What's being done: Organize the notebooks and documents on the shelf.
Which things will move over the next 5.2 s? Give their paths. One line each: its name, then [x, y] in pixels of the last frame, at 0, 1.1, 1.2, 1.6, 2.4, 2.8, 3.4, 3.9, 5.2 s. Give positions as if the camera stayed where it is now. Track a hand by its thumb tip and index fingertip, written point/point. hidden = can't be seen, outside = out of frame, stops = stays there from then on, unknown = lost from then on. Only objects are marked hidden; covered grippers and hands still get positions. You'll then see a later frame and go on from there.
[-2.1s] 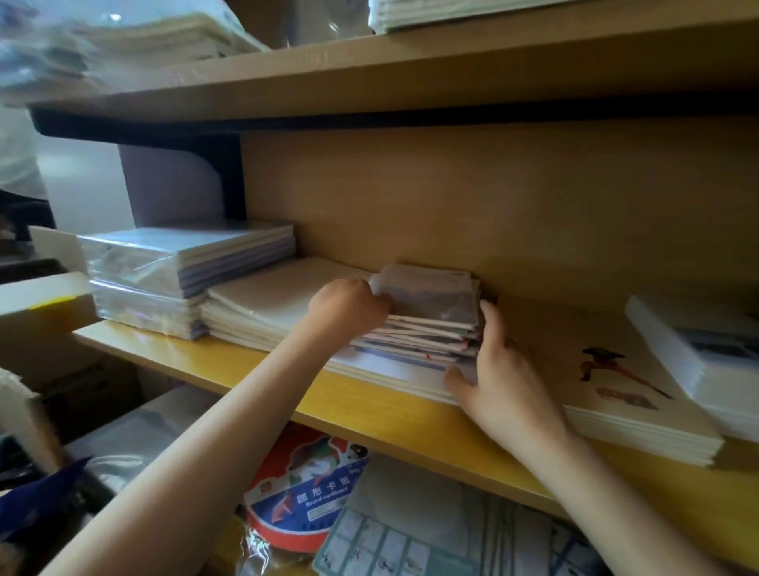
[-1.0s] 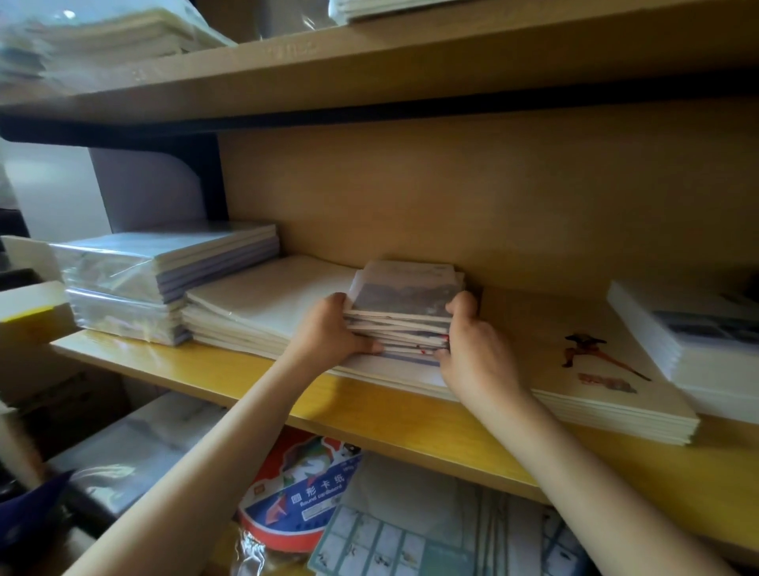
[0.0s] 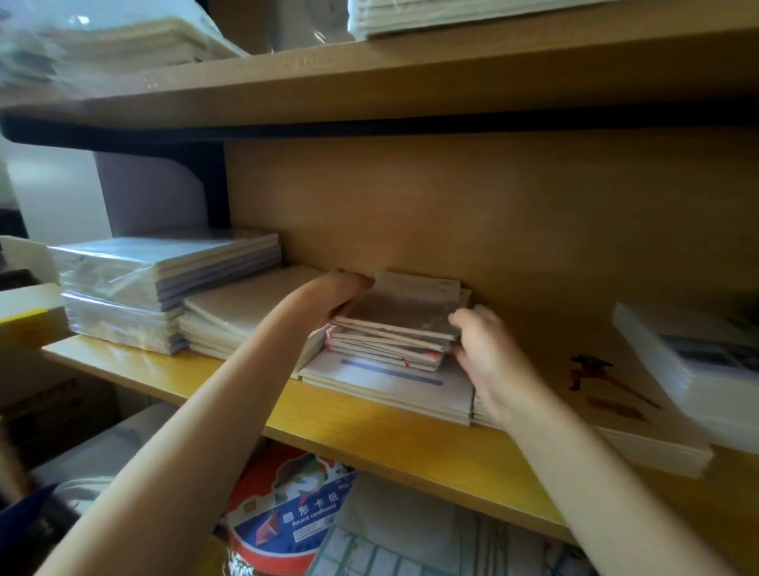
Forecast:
left hand: [373, 280]/[367, 289] [371, 348]/[355, 294] [366, 345]/[351, 291] [362, 343]/[348, 303] [352, 294]/[335, 316] [364, 289]/[374, 310] [364, 286]/[374, 310] [358, 285]/[368, 302] [335, 339]/[338, 296]
right hand: [447, 317]/[438, 315] [405, 348]/[424, 294] [408, 345]/[424, 296] [399, 323]/[427, 292] [417, 330]/[423, 318] [431, 309]/[424, 313] [425, 313]/[426, 313] [431, 295]/[430, 302] [420, 346]/[423, 301]

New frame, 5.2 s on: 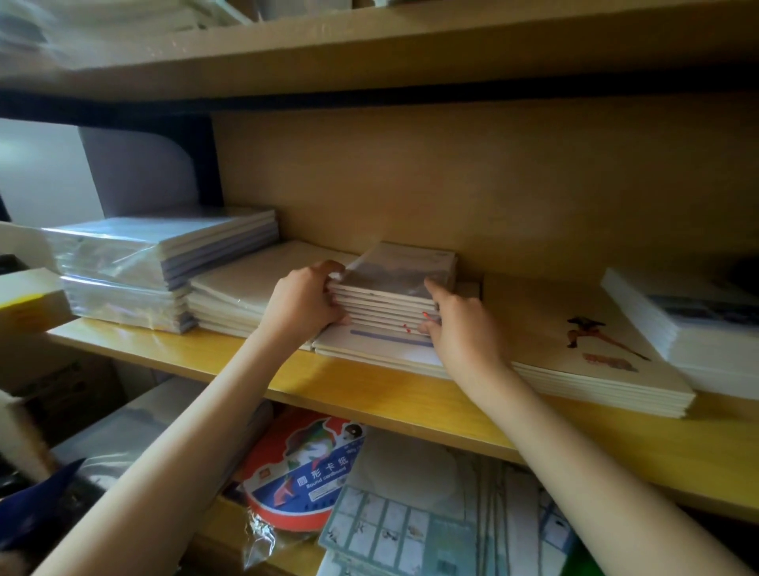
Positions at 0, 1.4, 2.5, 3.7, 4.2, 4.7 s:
left hand: [343, 311]/[343, 270] [346, 300]/[341, 278] [352, 286]/[352, 272] [382, 263]/[365, 245] [359, 310]/[355, 256] [175, 306]/[181, 278]
right hand: [427, 314]/[427, 271] [422, 296]/[435, 266] [430, 290]/[434, 268] [448, 259]/[456, 252] [413, 272]/[400, 289] [326, 324]/[314, 297]

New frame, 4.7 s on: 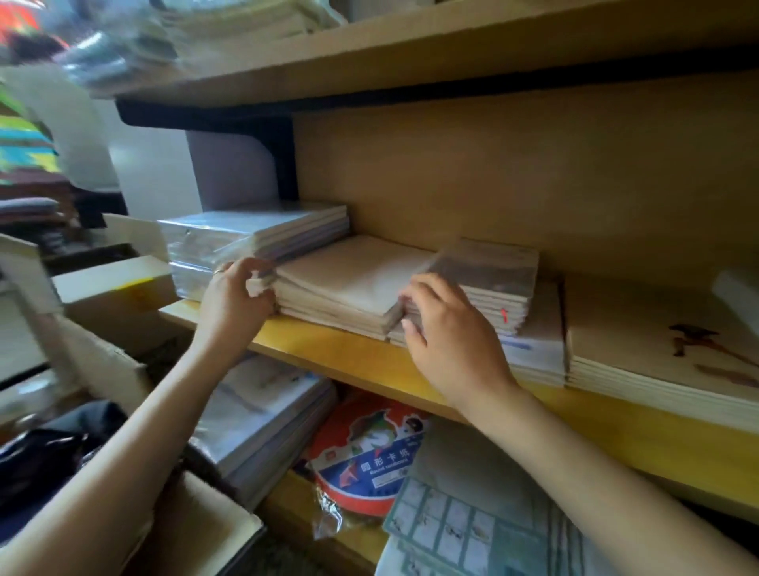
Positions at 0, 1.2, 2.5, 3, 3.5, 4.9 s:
left hand: [267, 292]/[272, 266] [307, 307]/[277, 280] [291, 323]/[275, 297] [289, 320]/[273, 290] [293, 321]/[276, 287] [288, 276]/[296, 264]
right hand: [407, 315]/[396, 289] [390, 309]/[377, 305] [392, 315]/[394, 301] [376, 327]/[389, 297] [377, 332]/[386, 298] [381, 302]/[386, 305]

